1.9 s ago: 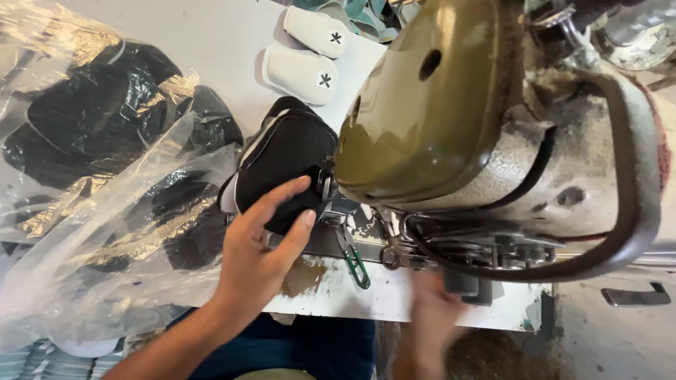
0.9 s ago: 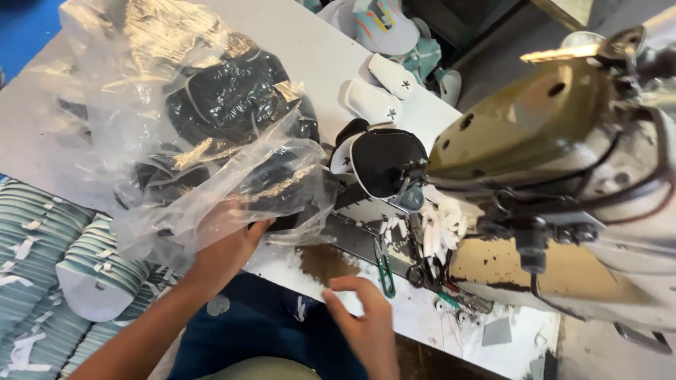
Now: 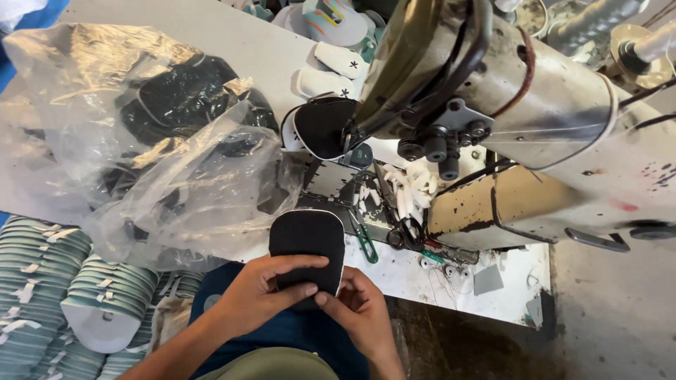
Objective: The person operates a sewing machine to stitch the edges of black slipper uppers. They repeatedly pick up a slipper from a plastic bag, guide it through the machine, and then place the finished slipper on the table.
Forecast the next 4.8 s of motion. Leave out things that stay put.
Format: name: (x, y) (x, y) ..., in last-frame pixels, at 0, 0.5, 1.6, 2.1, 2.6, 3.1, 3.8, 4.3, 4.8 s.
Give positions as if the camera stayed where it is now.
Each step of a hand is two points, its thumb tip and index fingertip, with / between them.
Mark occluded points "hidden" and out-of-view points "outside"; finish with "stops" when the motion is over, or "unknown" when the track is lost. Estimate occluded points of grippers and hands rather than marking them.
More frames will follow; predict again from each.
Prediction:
clear plastic bag: (153, 148) (153, 148) (153, 148) (153, 148) (153, 148) (153, 148) (153, 148) (153, 148) (142, 133)
black slipper upper: (306, 253) (314, 224) (317, 143) (309, 123) (296, 141) (306, 167) (322, 130) stops
left hand: (310, 291)/(322, 266) (332, 251)/(337, 209) (313, 158)/(332, 119) (319, 141)/(328, 105) (294, 146)/(288, 125) (322, 195)/(323, 173) (326, 148)/(332, 132) (215, 198)/(217, 173) (242, 197)/(240, 160)
right hand: (321, 299)/(325, 272) (348, 208)/(344, 207) (335, 169)/(354, 173) (341, 150)/(355, 165) (342, 156)/(361, 171) (340, 170)/(359, 180) (519, 236)/(535, 245) (323, 213)/(333, 205) (284, 267)/(293, 259)

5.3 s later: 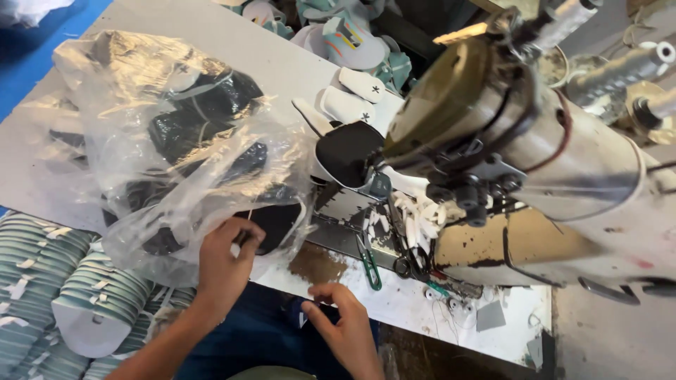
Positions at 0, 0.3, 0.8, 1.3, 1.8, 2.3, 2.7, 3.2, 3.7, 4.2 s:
black slipper upper: (243, 236) (319, 277) (307, 274) (303, 275) (306, 278) (288, 275) (294, 279) (327, 265) (334, 193) (335, 173)
small white fabric scrap: hidden hidden hidden (332, 307) (330, 309) (401, 268) hidden hidden hidden hidden
left hand: (260, 237)/(259, 229) (307, 296)/(312, 276) (308, 294)/(318, 263) (306, 290)/(318, 267) (299, 287)/(314, 267) (298, 303)/(308, 275) (301, 307)/(309, 287) (333, 298)/(349, 260) (349, 218)/(347, 174) (339, 195)/(352, 162)
right hand: (304, 308)/(312, 299) (337, 289)/(323, 279) (337, 305)/(325, 308) (322, 320)/(340, 299) (324, 315)/(337, 309) (401, 282)/(399, 289) (334, 309)/(331, 289) (358, 266)/(354, 254) (362, 191)/(381, 203) (354, 200)/(372, 207)

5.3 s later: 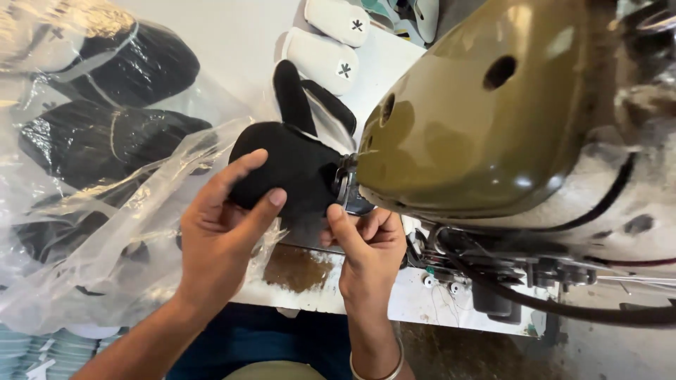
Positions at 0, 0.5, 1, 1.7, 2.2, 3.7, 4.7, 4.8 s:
black slipper upper: (285, 171) (294, 200) (299, 160) (326, 139) stops
black slipper upper: (219, 228) (219, 228) (219, 228) (224, 225) (264, 328) (294, 305) (297, 208) (297, 204)
left hand: (276, 202)/(265, 164) (310, 251)/(305, 215) (312, 208)/(315, 168) (217, 257)/(188, 226) (238, 369)/(227, 298) (306, 371)/(319, 310) (309, 262)/(322, 192) (304, 260)/(319, 188)
right hand: (339, 213)/(367, 231) (342, 215)/(364, 234) (611, 312)/(675, 357) (408, 301)/(422, 305) (299, 351)/(311, 316) (339, 303)/(335, 291) (331, 241)/(353, 243) (330, 244)/(353, 244)

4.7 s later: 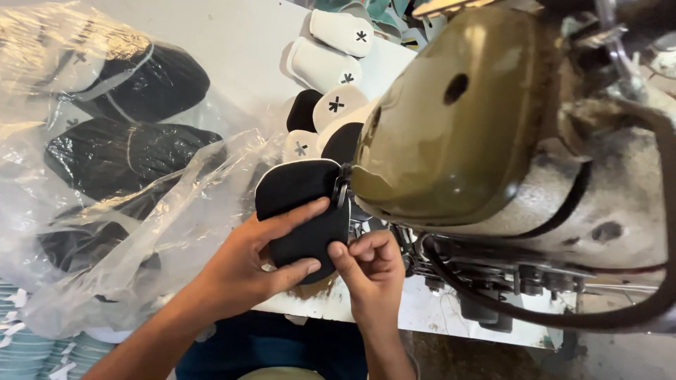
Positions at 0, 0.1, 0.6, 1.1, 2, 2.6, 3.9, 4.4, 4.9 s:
black slipper upper: (303, 218) (303, 216) (304, 169) (271, 184) (295, 202) (312, 149) (308, 159) stops
black slipper upper: hidden hidden hidden hidden hidden hidden (291, 327) (271, 347) (273, 351)
left hand: (314, 270)/(325, 204) (308, 268)/(322, 200) (298, 220)/(329, 148) (297, 236)/(285, 193) (315, 249)/(309, 215) (317, 193)/(324, 160) outside/(262, 364) outside/(267, 344) outside/(291, 369)
right hand: (336, 250)/(357, 252) (335, 253)/(357, 253) (333, 222)/(358, 237) (330, 227)/(361, 241) (340, 222)/(364, 240) (549, 288)/(602, 299) (326, 316)/(318, 298) (300, 375)/(298, 361) outside

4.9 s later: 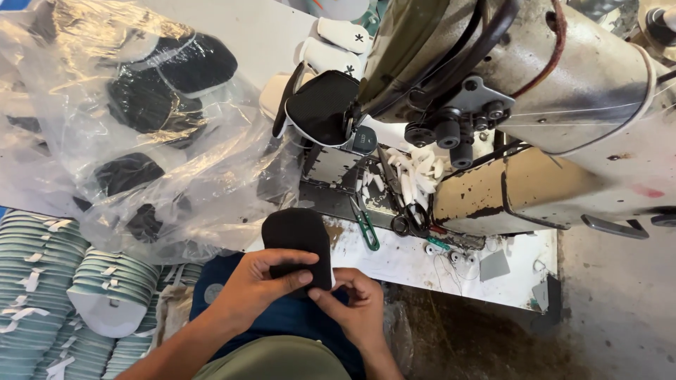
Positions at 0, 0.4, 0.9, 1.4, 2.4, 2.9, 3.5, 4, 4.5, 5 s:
clear plastic bag: (143, 135) (143, 135) (143, 135) (143, 135) (143, 135) (143, 135) (143, 135) (143, 135) (144, 143) (132, 124)
black slipper upper: (298, 250) (314, 249) (321, 183) (314, 157) (308, 110) (299, 129) (309, 148) (315, 108) (323, 106) (323, 106)
left hand: (304, 279)/(313, 261) (321, 277)/(332, 235) (342, 192)/(328, 142) (325, 166)/(328, 121) (320, 126)/(319, 70) (295, 129)/(286, 100) (323, 170)/(320, 144) (325, 125)/(327, 100) (242, 211)/(244, 188) (128, 217)/(129, 186)
right hand: (314, 296)/(322, 283) (349, 245)/(344, 234) (351, 154)/(369, 158) (343, 156)/(368, 161) (346, 137)/(361, 153) (345, 141)/(364, 157) (341, 155)/(362, 165) (545, 183)/(579, 201) (436, 190)/(447, 192) (174, 196)/(173, 186)

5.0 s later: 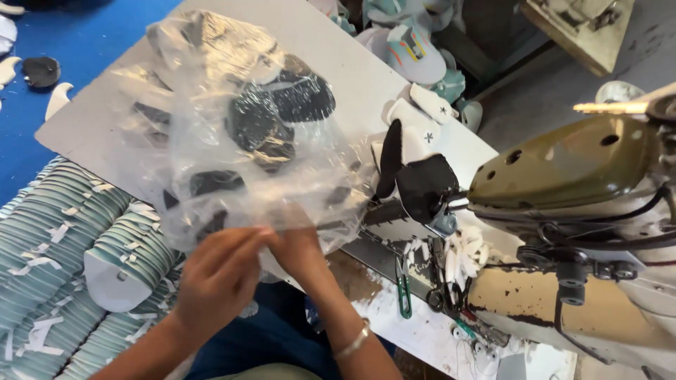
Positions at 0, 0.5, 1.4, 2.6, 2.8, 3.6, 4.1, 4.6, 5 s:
clear plastic bag: (243, 142) (231, 149) stops
black slipper upper: hidden hidden (329, 222) (381, 316) (367, 306) (408, 266) (425, 220) (422, 199) (434, 178)
left hand: (250, 254)/(265, 228) (169, 191)/(179, 199) (244, 272)/(219, 256) (377, 342)/(380, 310) (369, 337)/(379, 317) (417, 307)/(439, 271) (437, 249)/(444, 204) (425, 226)/(443, 189) (438, 203)/(460, 170)
right hand: (266, 226)/(267, 215) (235, 205)/(245, 177) (332, 246)/(345, 233) (397, 351)/(422, 332) (389, 350)/(401, 335) (434, 271)/(430, 261) (449, 224)/(469, 246) (433, 238)/(453, 252) (441, 218)/(456, 239)

